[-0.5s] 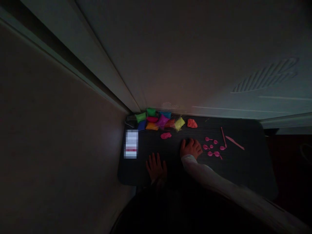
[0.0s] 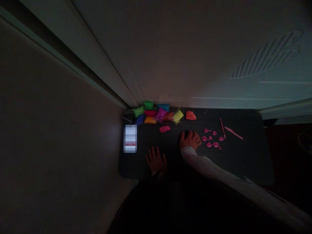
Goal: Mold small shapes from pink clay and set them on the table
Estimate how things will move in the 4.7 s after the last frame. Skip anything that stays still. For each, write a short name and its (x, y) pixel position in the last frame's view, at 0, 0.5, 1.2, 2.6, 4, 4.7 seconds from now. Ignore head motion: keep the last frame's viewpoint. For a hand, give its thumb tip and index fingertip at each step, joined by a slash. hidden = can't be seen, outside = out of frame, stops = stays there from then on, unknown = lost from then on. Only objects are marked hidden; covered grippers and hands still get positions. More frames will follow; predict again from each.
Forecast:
flattened piece of pink clay: hidden hidden hidden (182, 149) outside hidden
right hand: (183, 133)/(188, 131) (183, 134)/(188, 131) (183, 134)/(188, 131) (184, 150)/(184, 144) unknown

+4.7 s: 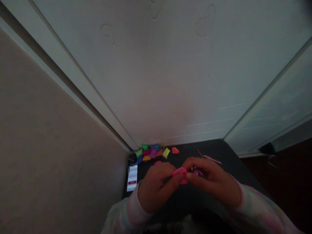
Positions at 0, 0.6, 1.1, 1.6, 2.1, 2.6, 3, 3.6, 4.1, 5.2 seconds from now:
flattened piece of pink clay: (180, 174) (184, 185) (194, 202) (190, 195) (187, 192) (185, 191) (181, 183) (176, 180) (178, 187) (186, 195)
left hand: (183, 176)/(182, 189) (180, 181)/(183, 199) (188, 195)/(184, 214) (190, 198)/(188, 212) (185, 196)/(183, 208) (182, 190)/(180, 206) (177, 186)/(183, 198) (175, 185)/(179, 197) (176, 191)/(175, 206) (180, 186)/(177, 202)
right hand: (183, 177)/(181, 180) (186, 186)/(186, 198) (187, 188)/(199, 208) (186, 189)/(195, 208) (189, 185)/(192, 207) (188, 185)/(186, 207) (180, 190)/(180, 207) (179, 188)/(184, 202) (183, 191)/(180, 202) (183, 183)/(184, 194)

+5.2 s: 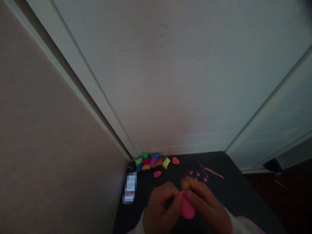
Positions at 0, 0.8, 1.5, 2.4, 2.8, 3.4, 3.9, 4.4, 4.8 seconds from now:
flattened piece of pink clay: (186, 205) (183, 194) (183, 199) (183, 198) (183, 197) (185, 191) (178, 187) (179, 184) (178, 198)
left hand: (181, 196)/(178, 212) (181, 193)/(183, 205) (181, 193)/(181, 209) (178, 195)/(174, 212) (175, 191)/(176, 207) (173, 197)/(175, 188) (174, 191)/(177, 191) (179, 189)/(179, 189) (180, 196)/(179, 195)
right hand: (184, 192)/(184, 205) (182, 188)/(184, 205) (182, 192)/(187, 211) (186, 189)/(184, 207) (189, 202)/(183, 199) (190, 203)/(184, 194) (190, 201)/(182, 189) (177, 183)/(176, 186) (186, 197)/(186, 194)

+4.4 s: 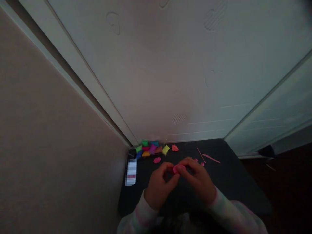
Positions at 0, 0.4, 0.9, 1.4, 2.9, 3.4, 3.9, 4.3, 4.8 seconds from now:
flattened piece of pink clay: (178, 169) (176, 181) hidden hidden hidden hidden hidden (179, 182) (179, 181)
left hand: (178, 174)/(178, 174) (178, 179)/(177, 178) (175, 180)/(173, 178) (172, 180)/(172, 180) unknown
right hand: (176, 168)/(175, 171) (184, 180)/(184, 177) (173, 169)/(174, 165) (170, 167)/(172, 163) (170, 169)/(173, 164) (170, 169)/(173, 164) (169, 169)/(173, 163) (176, 165)/(177, 163) (214, 193)/(214, 193)

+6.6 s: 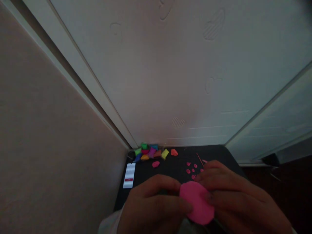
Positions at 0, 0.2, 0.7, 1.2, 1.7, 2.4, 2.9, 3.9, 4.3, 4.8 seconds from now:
flattened piece of pink clay: (197, 202) (195, 201) (189, 201) (183, 203) (183, 205) (184, 202) (178, 190) (176, 180) stops
left hand: (180, 212)/(202, 210) (185, 211)/(202, 207) (187, 215)/(188, 207) (178, 210)/(171, 193) (180, 220)/(179, 202) (178, 211)/(179, 200) (169, 194)/(170, 188) (168, 184)/(170, 183) (166, 185)/(168, 180) (168, 186)/(170, 182)
right hand: (211, 208)/(204, 205) (210, 212)/(199, 201) (200, 212)/(195, 207) (188, 219)/(184, 186) (183, 209)/(180, 202) (181, 208)/(178, 204) (182, 195)/(180, 192) (183, 185)/(181, 183) (181, 186)/(179, 184) (178, 186)/(178, 185)

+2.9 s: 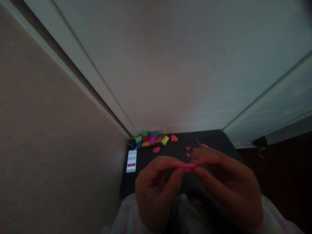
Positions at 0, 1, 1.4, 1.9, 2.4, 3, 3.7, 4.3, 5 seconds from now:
flattened piece of pink clay: (188, 167) (184, 159) (183, 160) (182, 161) (185, 158) (181, 156) (181, 162) (199, 230) (203, 209)
left hand: (179, 171)/(181, 165) (176, 163)/(179, 161) (175, 164)/(177, 159) (175, 165)/(179, 161) (177, 166)/(182, 159) (175, 158)/(179, 153) (170, 163)/(174, 162) (187, 224)/(189, 217) (203, 228)/(203, 202)
right hand: (193, 171)/(192, 168) (192, 163)/(191, 160) (190, 163)/(188, 162) (187, 164)/(187, 163) (187, 160)/(186, 160) (185, 157)/(183, 156) (190, 165)/(186, 163) outside (204, 199)/(204, 204)

